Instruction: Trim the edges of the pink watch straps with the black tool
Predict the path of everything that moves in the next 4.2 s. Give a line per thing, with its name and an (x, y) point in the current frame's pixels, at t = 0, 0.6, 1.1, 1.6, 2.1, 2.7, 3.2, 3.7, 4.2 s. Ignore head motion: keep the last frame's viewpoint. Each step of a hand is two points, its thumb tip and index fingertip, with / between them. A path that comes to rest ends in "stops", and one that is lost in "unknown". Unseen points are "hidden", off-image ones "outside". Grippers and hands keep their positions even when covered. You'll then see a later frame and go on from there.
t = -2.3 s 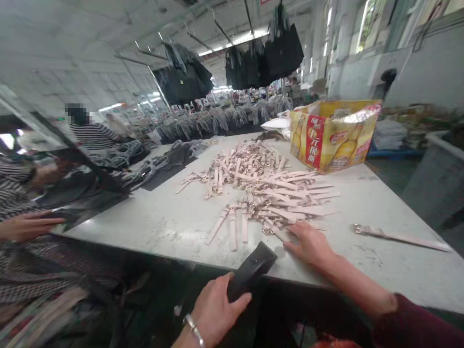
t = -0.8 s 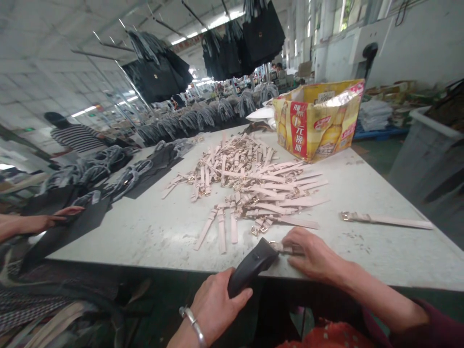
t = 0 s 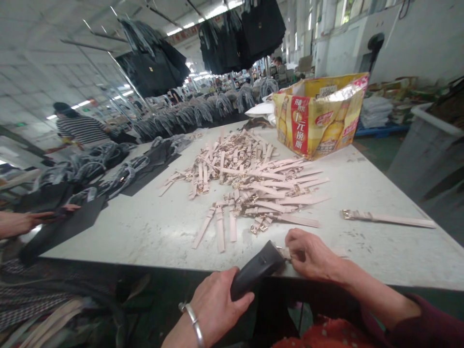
black electric trimmer: (257, 269) (263, 269) (261, 267) (263, 262) (266, 261) (275, 275) (278, 271) (281, 266) (280, 265)
pink buckled strap: (294, 254) (297, 254) (302, 255) (307, 253) (305, 256) (310, 255) (314, 253) stops
left hand: (247, 293)/(239, 293) (252, 292)/(244, 289) (249, 290)/(242, 287) (250, 283)/(245, 283) (252, 281)/(245, 281) (258, 296)/(253, 289) (263, 290)/(256, 281) (269, 284)/(262, 274) (265, 286)/(258, 274)
right hand: (300, 260)/(303, 264) (284, 247)/(290, 256) (299, 260)/(291, 249) (308, 260)/(300, 256) (303, 261)/(297, 260) (306, 261)/(294, 257) (314, 259)/(295, 239) (317, 260)/(294, 237) (317, 260)/(293, 232)

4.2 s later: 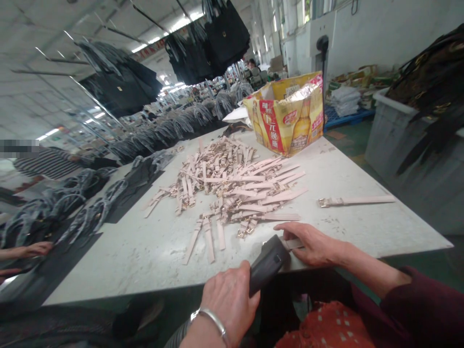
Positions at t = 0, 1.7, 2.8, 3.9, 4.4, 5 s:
black electric trimmer: (266, 265) (243, 276) (252, 260) (241, 286) (241, 287) (255, 274)
pink buckled strap: (296, 244) (287, 256) (290, 251) (336, 194) stops
pink buckled strap: (275, 217) (275, 217) (275, 217) (270, 216) (276, 227) (292, 246)
left hand: (253, 288)/(247, 278) (237, 301)/(231, 299) (249, 282)/(244, 284) (238, 311)/(235, 311) (238, 313)/(234, 312) (247, 298)/(240, 292)
right hand: (301, 252)/(276, 230) (295, 258)/(290, 262) (294, 248)/(293, 253) (272, 219)/(267, 218) (280, 231)/(271, 229) (293, 249)/(285, 247)

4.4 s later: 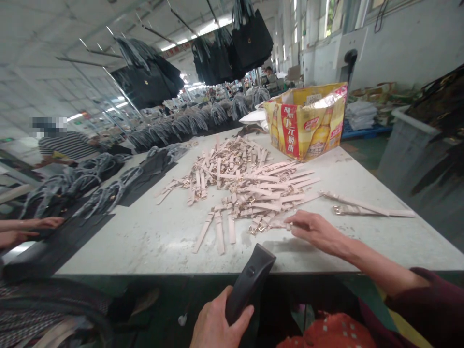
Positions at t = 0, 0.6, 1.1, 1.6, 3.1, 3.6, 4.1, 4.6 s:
black electric trimmer: (250, 281) (265, 270) (269, 263) (271, 264) (268, 255) (264, 252) (268, 250) (267, 250)
pink buckled strap: (290, 226) (306, 247) (306, 246) (305, 250) (306, 242) stops
left hand: (247, 305)/(241, 305) (257, 292)/(249, 285) (260, 281)/(252, 279) (260, 284)/(253, 283) (254, 269)/(250, 267) (250, 268)/(247, 267) (253, 266)/(252, 265) (257, 267)/(252, 268)
right hand: (294, 231)/(284, 228) (306, 251)/(297, 248) (307, 251)/(298, 248) (300, 253)/(304, 255) (309, 249)/(295, 244) (311, 251)/(299, 243) stops

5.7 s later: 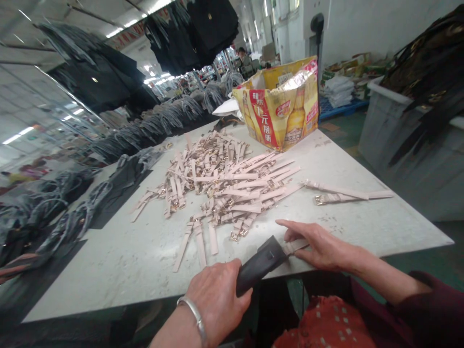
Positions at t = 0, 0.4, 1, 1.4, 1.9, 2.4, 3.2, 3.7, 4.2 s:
black electric trimmer: (260, 265) (268, 256) (243, 269) (253, 289) (270, 274) (273, 270) (269, 270) (271, 270) hidden
pink buckled strap: (298, 245) (301, 243) (292, 256) (300, 254) (305, 254) (305, 248) (304, 252) (305, 251) (299, 254)
left hand: (245, 284)/(239, 284) (256, 274)/(249, 273) (237, 294)/(231, 294) (244, 318)/(239, 309) (261, 300)/(251, 299) (264, 292)/(252, 293) (261, 298)/(250, 298) (261, 293)/(250, 295) unknown
right hand: (301, 253)/(279, 223) (300, 253)/(279, 221) (298, 252)/(298, 257) (301, 260)/(300, 263) (303, 257)/(297, 254) (301, 256)/(294, 258) (301, 256)/(296, 258) stops

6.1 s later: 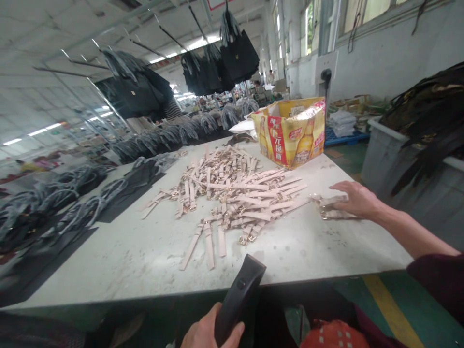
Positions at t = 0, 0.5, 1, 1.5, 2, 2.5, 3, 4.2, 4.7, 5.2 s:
black electric trimmer: hidden hidden (251, 299) (263, 281) (270, 271) (278, 264) (280, 265) (250, 272) (260, 284) (260, 283)
pink buckled strap: (290, 208) (282, 211) (295, 251) (301, 256) (305, 257) (309, 252) (310, 254) (295, 257) (301, 261) (304, 260)
right hand: (334, 200)/(328, 192) (286, 216)/(281, 212) (297, 253)/(291, 251) (304, 262)/(296, 258) (303, 263)/(298, 259) (308, 259)/(292, 245) (308, 258)/(298, 255) (301, 254)/(299, 258) (298, 262)/(296, 266) (295, 266)/(298, 269)

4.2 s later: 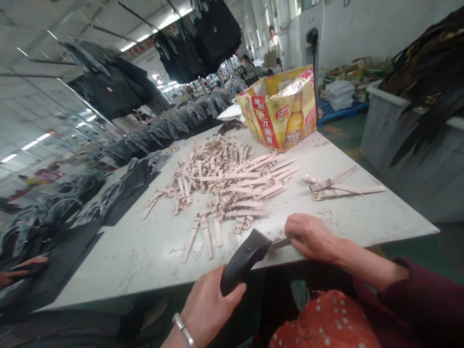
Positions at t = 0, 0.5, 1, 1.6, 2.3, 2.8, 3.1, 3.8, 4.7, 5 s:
black electric trimmer: (244, 260) (256, 269) (256, 268) (257, 265) (258, 254) (251, 267) (261, 249) (249, 258) hidden hidden
pink buckled strap: (289, 241) (294, 244) (298, 242) (295, 241) (292, 242) (289, 244) (292, 240) (289, 246) (328, 174) (341, 175)
left hand: (240, 282)/(235, 286) (247, 290)/(243, 291) (246, 292)/(243, 293) (248, 289)/(243, 293) (252, 276)/(246, 278) (246, 290)/(241, 294) (254, 271)/(249, 275) (247, 279)/(243, 283) unknown
right hand: (295, 237)/(293, 241) (291, 246)/(290, 249) (289, 249)/(292, 251) (279, 236)/(283, 238) (293, 241)/(283, 239) (295, 243)/(285, 239) (295, 243)/(285, 236) (298, 246)/(290, 246) (322, 175)/(320, 171) (292, 191)/(292, 184)

